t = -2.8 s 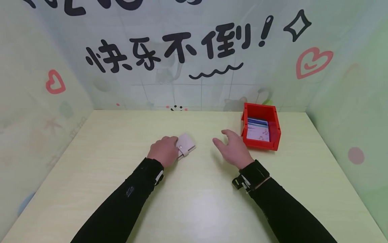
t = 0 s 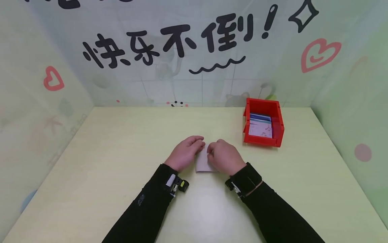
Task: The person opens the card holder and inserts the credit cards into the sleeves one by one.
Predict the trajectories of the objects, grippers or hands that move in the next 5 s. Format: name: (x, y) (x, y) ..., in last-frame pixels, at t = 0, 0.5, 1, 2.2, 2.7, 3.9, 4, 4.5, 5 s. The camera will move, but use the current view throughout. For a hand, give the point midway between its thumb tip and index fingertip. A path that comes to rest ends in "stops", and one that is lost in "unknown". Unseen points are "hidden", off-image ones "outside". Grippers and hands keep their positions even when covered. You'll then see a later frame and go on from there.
pale pink card holder: (205, 159) (206, 161) (209, 160) (214, 160) (210, 158) (204, 153) stops
left hand: (201, 138) (205, 140) (207, 146) (215, 156) (212, 149) (192, 140) (191, 141) (191, 147) (193, 148)
right hand: (205, 155) (206, 155) (214, 153) (218, 157) (218, 156) (222, 154) (220, 154) (217, 155) (214, 152)

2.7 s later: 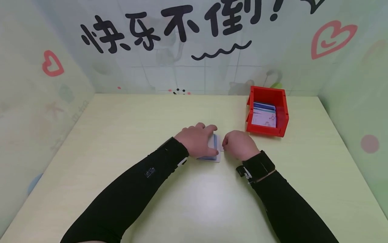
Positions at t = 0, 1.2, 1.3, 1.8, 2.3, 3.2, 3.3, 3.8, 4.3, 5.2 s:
pale pink card holder: (212, 148) (206, 143) (206, 143) (207, 142) (206, 143) (208, 142) (208, 142) (207, 143) (205, 143) (204, 143)
left hand: (213, 140) (193, 130) (193, 131) (193, 136) (195, 138) (206, 139) (208, 140) (207, 138) (196, 137) (193, 143)
right hand: (220, 147) (223, 144) (222, 144) (219, 146) (216, 142) (214, 133) (213, 133) (209, 134) (215, 135) (218, 134)

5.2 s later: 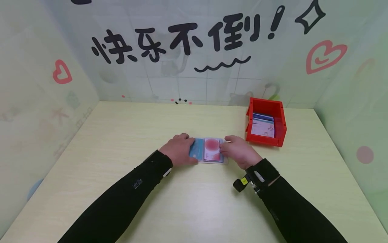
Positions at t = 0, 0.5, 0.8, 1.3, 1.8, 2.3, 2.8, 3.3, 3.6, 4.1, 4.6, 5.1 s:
left hand: (194, 150) (194, 150) (194, 150) (199, 149) (204, 143) (201, 144) (194, 147) stops
right hand: (218, 141) (218, 140) (218, 138) (214, 138) (207, 143) (206, 146) (210, 145) (235, 126) (253, 122) (256, 130) (257, 132) (258, 127)

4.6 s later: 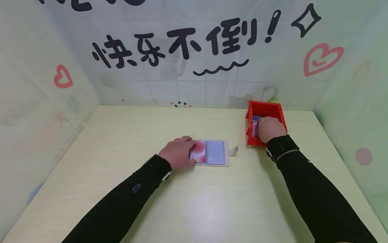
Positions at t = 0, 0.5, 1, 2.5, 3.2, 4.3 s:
pale pink card holder: (207, 153) (207, 153) (210, 153) (212, 154) (214, 154) (215, 156)
pink floral credit card: (257, 132) (259, 128) (239, 126) (201, 150) (205, 150) (213, 152)
left hand: (193, 151) (195, 151) (203, 137) (195, 140) (198, 141) (206, 146)
right hand: (256, 134) (257, 129) (237, 121) (218, 155) stops

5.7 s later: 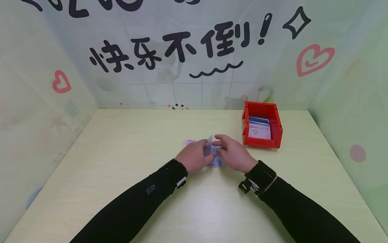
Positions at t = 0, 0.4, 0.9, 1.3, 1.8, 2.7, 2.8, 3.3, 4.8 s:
pink floral credit card: (208, 146) (204, 146) (201, 149) (199, 151) stops
left hand: (208, 148) (202, 142) (197, 140) (193, 144) (190, 147) (192, 150) stops
right hand: (212, 144) (213, 145) (214, 145) (214, 146) (221, 140) (251, 132) stops

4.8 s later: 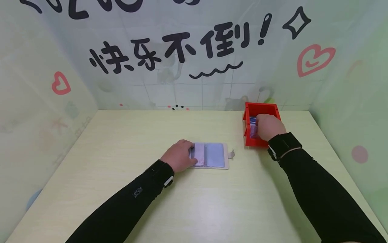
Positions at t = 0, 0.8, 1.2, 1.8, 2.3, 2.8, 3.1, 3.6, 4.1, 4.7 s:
pink floral credit card: (254, 130) (242, 129) (219, 145) (211, 153) (212, 152) (211, 152) (211, 152) (211, 153) (205, 153) (200, 151)
right hand: (253, 131) (237, 124) (217, 139) (210, 146) (211, 146) (210, 146) (211, 146) (211, 148) (206, 147) (202, 147)

